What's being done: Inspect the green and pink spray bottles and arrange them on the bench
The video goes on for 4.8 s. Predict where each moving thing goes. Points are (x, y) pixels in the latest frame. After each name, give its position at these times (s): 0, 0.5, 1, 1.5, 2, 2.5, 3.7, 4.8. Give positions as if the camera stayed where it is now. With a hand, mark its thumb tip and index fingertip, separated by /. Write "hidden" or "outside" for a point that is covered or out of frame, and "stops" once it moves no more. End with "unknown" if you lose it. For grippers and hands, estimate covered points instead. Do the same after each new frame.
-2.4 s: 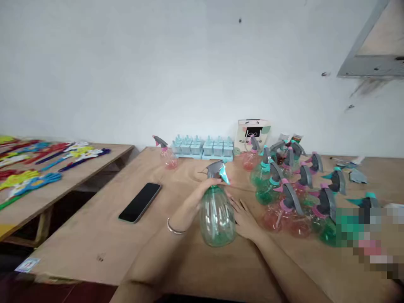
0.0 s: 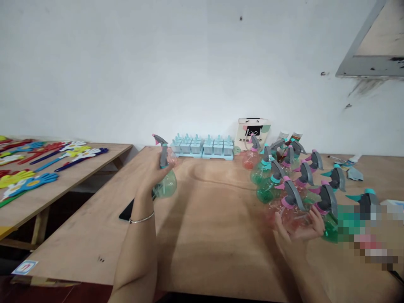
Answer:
light green spray bottle: (165, 177) (162, 167) stops
pink spray bottle: (278, 209) (268, 209) (231, 195) (216, 189) (213, 201) (217, 210) (217, 205) (185, 153)
green spray bottle: (268, 187) (268, 187) (268, 187) (268, 187) (268, 187) (269, 186) (252, 187) (248, 188)
left hand: (175, 161)/(169, 154) (164, 155)/(153, 150) (183, 171)/(172, 158) (222, 182)/(210, 167) (216, 181)/(220, 177) (220, 190)/(223, 184) (224, 186)/(227, 180) (189, 145)/(180, 141)

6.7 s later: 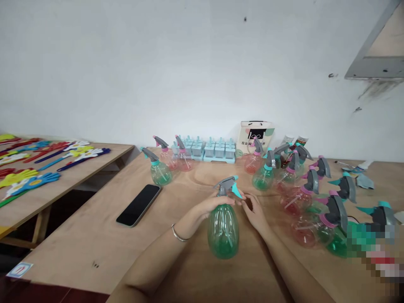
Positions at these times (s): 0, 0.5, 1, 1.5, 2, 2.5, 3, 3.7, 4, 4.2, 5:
green spray bottle: (223, 225) (222, 221) (224, 219) (221, 224) (200, 189) (180, 175) (179, 169) stops
light green spray bottle: (263, 175) (263, 175) (263, 175) (263, 175) (264, 174) (242, 181) (228, 195) (222, 203) (221, 204) (219, 206) (207, 220)
pink spray bottle: (253, 160) (253, 160) (253, 160) (253, 160) (253, 160) (253, 160) (253, 160) (253, 160) (255, 161) (255, 160) (252, 186)
left hand: (235, 202)/(240, 199) (234, 198)/(239, 195) (232, 195)/(236, 194) (232, 200)/(235, 198) (207, 175)/(207, 165) (184, 164)/(171, 155) (187, 170)/(170, 164) (231, 195)/(223, 177) (231, 198)/(227, 179) (229, 206)/(232, 182) (211, 200)/(230, 188)
right hand: (243, 201)/(243, 197) (242, 202)/(240, 199) (243, 201)/(243, 197) (251, 193)/(263, 186) (254, 181)/(275, 176) (238, 191)/(250, 179) (227, 210)/(235, 190) (240, 190)/(243, 182) (247, 169)/(261, 165) (246, 166)/(263, 163) (241, 193)/(258, 183)

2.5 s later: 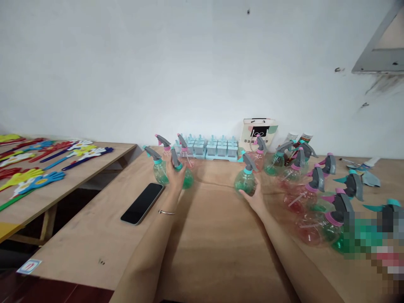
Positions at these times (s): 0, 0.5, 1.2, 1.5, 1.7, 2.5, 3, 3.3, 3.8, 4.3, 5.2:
light green spray bottle: (246, 179) (232, 193) (226, 202) (225, 202) (223, 204) (212, 219) (219, 215) (217, 223) (215, 221) (218, 220) (177, 195)
pink spray bottle: (257, 157) (257, 157) (257, 157) (258, 159) (257, 157) (255, 184) (265, 182) (260, 185) (244, 191) stops
left hand: (186, 162)/(173, 153) (189, 168)/(173, 162) (234, 193)/(226, 175) (234, 196)/(230, 177) (233, 204)/(235, 180) (215, 198)/(233, 186) (217, 195)/(225, 187) (218, 205)/(233, 195) (216, 200)/(229, 187) (217, 204)/(227, 194) (185, 182)/(179, 170)
right hand: (241, 189)/(253, 177) (230, 208)/(238, 188) (243, 188)/(246, 180) (249, 167)/(264, 163) (248, 164)/(266, 160) (244, 191)/(261, 181) (252, 186)/(272, 181) (248, 190)/(265, 180) (239, 204)/(248, 187) stops

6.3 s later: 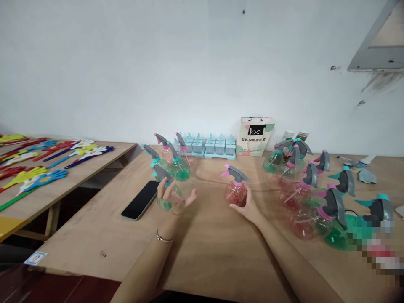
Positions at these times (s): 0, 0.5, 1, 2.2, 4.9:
light green spray bottle: (166, 190) (137, 200) (137, 187) (166, 180) (166, 180)
pink spray bottle: (236, 191) (236, 191) (236, 191) (235, 193) (200, 217)
dark green spray bottle: (345, 231) (345, 231) (345, 231) (345, 231) (261, 186)
left hand: (191, 185)/(170, 180) (154, 194)/(120, 193) (144, 194)/(132, 178) (185, 202)/(195, 187) (198, 192)/(208, 190)
right hand: (230, 204)/(241, 185) (230, 204)/(241, 185) (230, 204)/(240, 185) (229, 205)/(239, 184) (257, 192)/(269, 179)

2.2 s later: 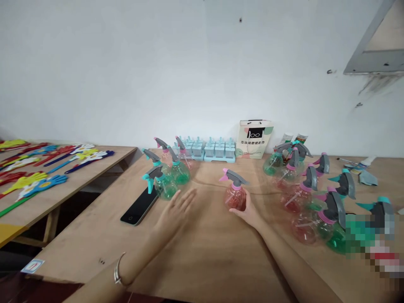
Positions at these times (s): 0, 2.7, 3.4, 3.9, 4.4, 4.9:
pink spray bottle: (235, 195) (200, 220) (207, 234) (211, 240) (211, 238) (153, 214)
dark green spray bottle: (345, 235) (262, 190) stops
left hand: (185, 205)/(195, 191) (198, 195)/(208, 194) (212, 210)/(220, 208) (216, 214)/(224, 213) (222, 220)/(224, 218) (157, 196)/(144, 188)
right hand: (230, 208)/(240, 187) (258, 194)/(269, 182) (257, 194)/(268, 182) stops

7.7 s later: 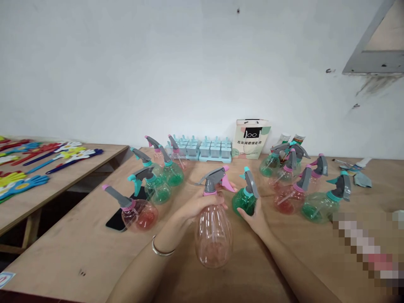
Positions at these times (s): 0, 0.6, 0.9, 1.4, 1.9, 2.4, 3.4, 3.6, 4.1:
pink spray bottle: (213, 229) (211, 224) (211, 225) (199, 169) (196, 158) stops
dark green spray bottle: (244, 199) (244, 202) (244, 201) (244, 203) (243, 203) (236, 196) (211, 197) (211, 198) (208, 203)
pink spray bottle: (290, 197) (290, 197) (290, 197) (290, 197) (290, 197) (290, 197) (290, 197) (278, 197) (252, 196)
left hand: (226, 200)/(231, 193) (220, 195)/(223, 193) (225, 198)/(227, 192) (205, 159)/(202, 157) (202, 149)/(192, 142) (231, 199)/(221, 175) (222, 191)/(221, 170) (216, 190)/(223, 174) (217, 197)/(221, 175)

